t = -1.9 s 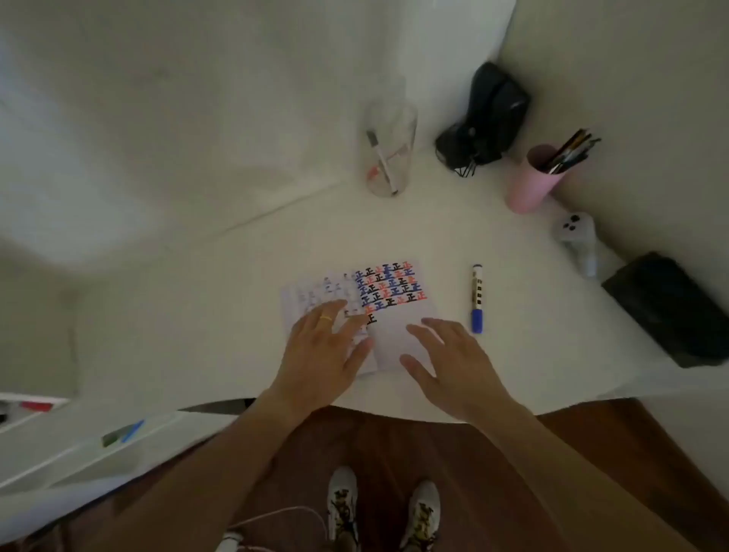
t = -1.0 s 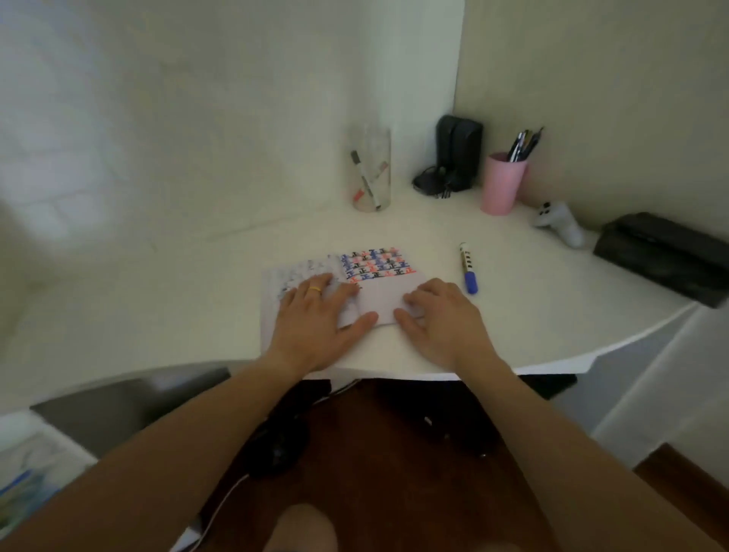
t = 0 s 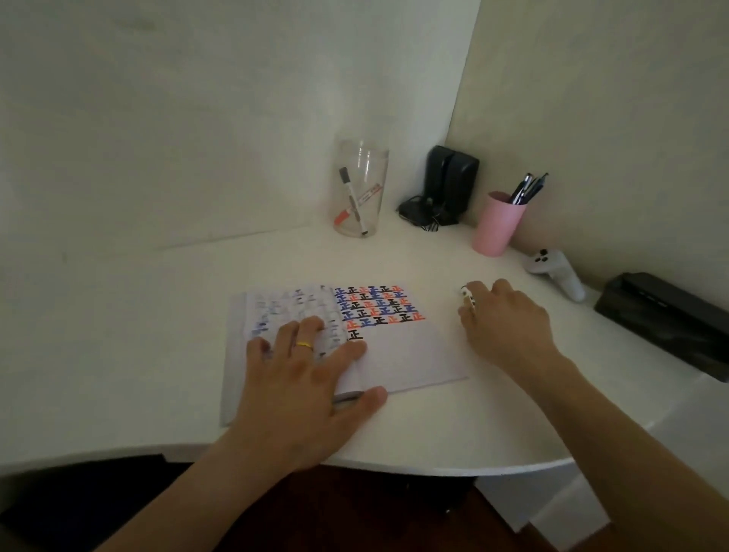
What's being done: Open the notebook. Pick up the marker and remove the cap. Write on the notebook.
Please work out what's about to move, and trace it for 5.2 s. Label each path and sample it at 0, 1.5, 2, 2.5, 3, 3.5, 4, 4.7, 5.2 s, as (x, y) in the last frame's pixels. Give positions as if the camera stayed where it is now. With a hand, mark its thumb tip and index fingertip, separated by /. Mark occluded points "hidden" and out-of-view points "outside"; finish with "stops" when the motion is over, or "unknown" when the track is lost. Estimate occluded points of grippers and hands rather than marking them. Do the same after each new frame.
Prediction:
white-barreled blue marker: (470, 300) (401, 254) (460, 242) (419, 250) (416, 298) (417, 301) stops
blue marker cap: hidden (366, 283) (331, 269) (335, 280) (352, 310) stops
left hand: (380, 389)/(359, 340) (378, 272)/(363, 288) (348, 250)/(325, 285) (343, 275)/(339, 281) (345, 309)/(353, 302) stops
right hand: (467, 304)/(474, 288) (384, 245)/(373, 269) (451, 229)/(439, 242) (393, 254)/(387, 257) (381, 310)/(378, 307) (381, 310)/(381, 310) (383, 314)/(381, 310) stops

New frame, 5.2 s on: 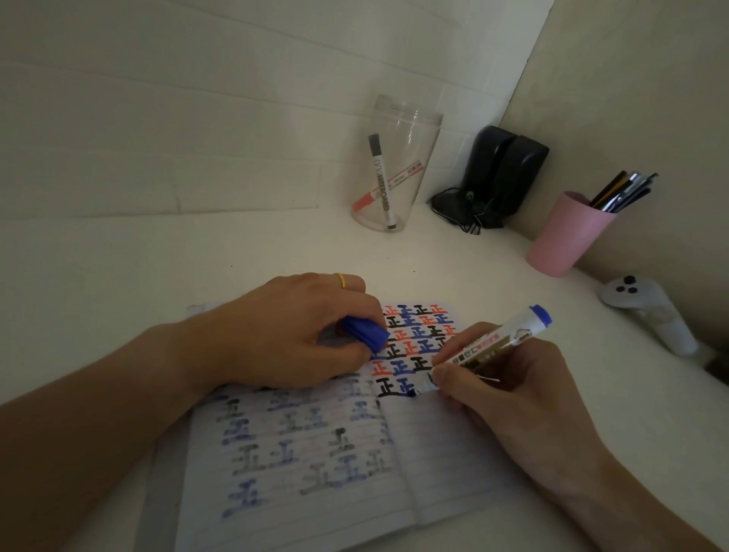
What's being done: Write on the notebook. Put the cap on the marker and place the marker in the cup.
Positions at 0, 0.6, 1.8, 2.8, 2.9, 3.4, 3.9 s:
white-barreled blue marker: (485, 349) (532, 259) (446, 269) (425, 304) (423, 321) (448, 135) (410, 114)
blue marker cap: (366, 333) (365, 329) (375, 256) (435, 232) (427, 255) (482, 81) (433, 78)
left hand: (372, 348)/(387, 339) (374, 347)/(389, 336) (356, 267)/(367, 253) (371, 271)/(381, 225) (361, 284)/(368, 253) (344, 288)/(340, 277) (346, 285)/(337, 278)
right hand: (433, 370)/(436, 370) (479, 274)/(473, 279) (441, 278)/(424, 267) (424, 291)/(438, 222) (417, 306)/(421, 232) (456, 121)/(488, 62) (424, 91)/(438, 66)

